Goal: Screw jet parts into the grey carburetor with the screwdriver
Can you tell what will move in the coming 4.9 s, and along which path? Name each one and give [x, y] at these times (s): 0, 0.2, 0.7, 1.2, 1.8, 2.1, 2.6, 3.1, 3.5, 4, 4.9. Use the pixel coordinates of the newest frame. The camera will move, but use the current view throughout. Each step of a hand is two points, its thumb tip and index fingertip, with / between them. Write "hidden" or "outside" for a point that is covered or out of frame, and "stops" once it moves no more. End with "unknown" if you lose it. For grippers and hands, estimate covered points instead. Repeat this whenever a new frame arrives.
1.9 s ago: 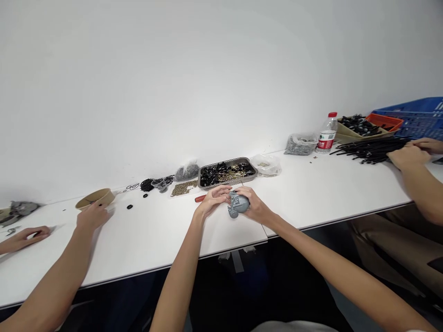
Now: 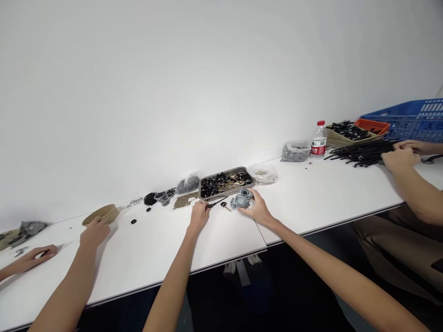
red-handled screwdriver: [211, 205] [209, 204] [219, 207] [218, 209] [220, 209] [225, 212] stops
left hand: [210, 208]/[210, 207] [206, 205]/[208, 203] [217, 210]/[219, 209] [217, 210]/[219, 209] [218, 211]/[220, 210] [223, 219]/[223, 213] [227, 214]/[225, 217] [227, 217]/[225, 217] [227, 219]/[226, 216] [228, 220]/[227, 216] [220, 216]/[219, 215]

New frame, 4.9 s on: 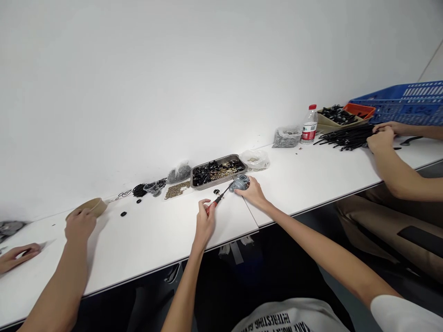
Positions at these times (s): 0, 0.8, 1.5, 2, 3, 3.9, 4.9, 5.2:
grey carburetor: [240, 184] [240, 184] [240, 183] [241, 179] [241, 180] [232, 200] hidden hidden
red-handled screwdriver: [218, 199] [219, 199] [218, 199] [216, 199] [217, 200] [216, 175] [219, 166] [212, 162]
left hand: [212, 204]/[211, 203] [210, 202]/[213, 212] [216, 207]/[210, 206] [214, 206]/[210, 207] [216, 206]/[210, 206] [225, 169]/[215, 170] [226, 169]/[222, 167] [219, 164]/[217, 155]
right hand: [236, 189]/[242, 178] [236, 189]/[243, 177] [236, 189]/[243, 177] [237, 186]/[246, 171] [236, 187]/[246, 171] [228, 195]/[228, 195] unknown

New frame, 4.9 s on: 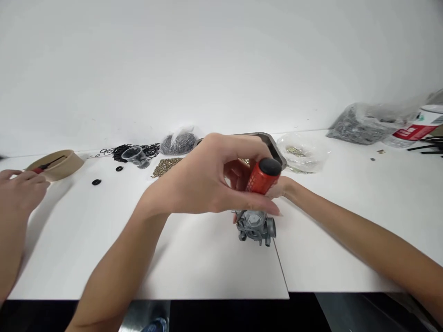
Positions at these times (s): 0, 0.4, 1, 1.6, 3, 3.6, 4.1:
red-handled screwdriver: [258, 185] [240, 170] [259, 193] [261, 196] [256, 184] [254, 181] [256, 197]
left hand: [281, 208]/[264, 190] [264, 188]/[263, 152] [286, 182]/[301, 151] unknown

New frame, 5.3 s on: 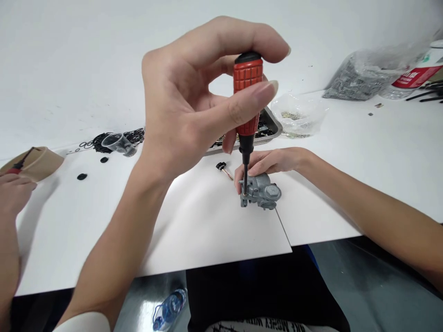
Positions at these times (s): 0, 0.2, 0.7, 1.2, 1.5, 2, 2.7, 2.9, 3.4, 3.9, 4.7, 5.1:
grey carburetor: [260, 192] [260, 187] [257, 194] [258, 195] [256, 195] [257, 194] [256, 192] [256, 194] [256, 192] [257, 182] [244, 174] [230, 161]
red-handled screwdriver: [247, 124] [244, 117] [249, 131] hidden hidden hidden hidden [252, 130] [246, 130] [159, 83] [211, 169] [202, 168]
left hand: [267, 88]/[276, 56] [270, 77]/[274, 51] [289, 104]/[291, 66] unknown
right hand: [249, 177]/[241, 192] [242, 172]/[241, 190] [227, 181]/[240, 195] [229, 179]/[243, 192] [229, 177]/[240, 192] [230, 179]/[245, 188] [229, 176]/[246, 189] [229, 176]/[246, 190] [230, 174]/[243, 190] [241, 156]/[239, 179] [242, 139]/[230, 139] [231, 163]/[223, 142]

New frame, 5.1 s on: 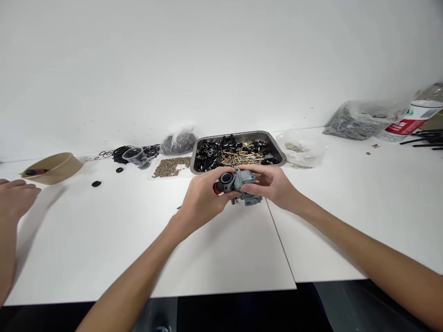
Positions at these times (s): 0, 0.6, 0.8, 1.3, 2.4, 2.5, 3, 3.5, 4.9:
grey carburetor: [241, 185] [237, 186] [235, 188] [255, 209] [258, 214] [256, 216] [249, 218] stops
red-handled screwdriver: [215, 189] [191, 192] [206, 184] [198, 188] [193, 190] stops
brass shaft with black lever: [229, 190] [229, 190] [229, 190] [229, 190] [229, 190] [229, 190] [229, 190] hidden [219, 209]
left hand: [238, 190]/[236, 173] [228, 191]/[237, 179] [222, 191]/[228, 170] [211, 189]/[208, 191] [249, 203]/[246, 208] [248, 205]/[242, 210] [249, 221]/[240, 225] [250, 223]/[247, 211] [219, 205]/[213, 204]
right hand: [242, 188]/[235, 168] [238, 201]/[232, 175] [237, 200]/[234, 178] [259, 220]/[261, 200] [264, 229]/[274, 210] [262, 230]/[270, 212] [264, 183]/[258, 178] [240, 182]/[237, 184] [239, 196]/[233, 200]

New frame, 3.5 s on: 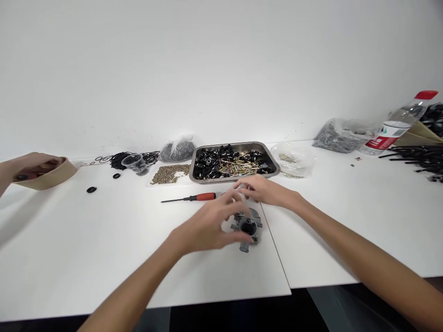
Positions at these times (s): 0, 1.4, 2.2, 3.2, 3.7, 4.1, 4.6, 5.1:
brass shaft with black lever: hidden [219, 216] [238, 230] stops
left hand: [248, 230]/[245, 218] [219, 213]/[213, 212] [233, 232]/[235, 227] [233, 227]/[234, 231] [232, 227]/[231, 229] [233, 232]/[228, 226] [235, 229]/[233, 225] [235, 234]/[235, 232]
right hand: [238, 190]/[235, 192] [238, 203]/[231, 208] [236, 208]/[228, 211] stops

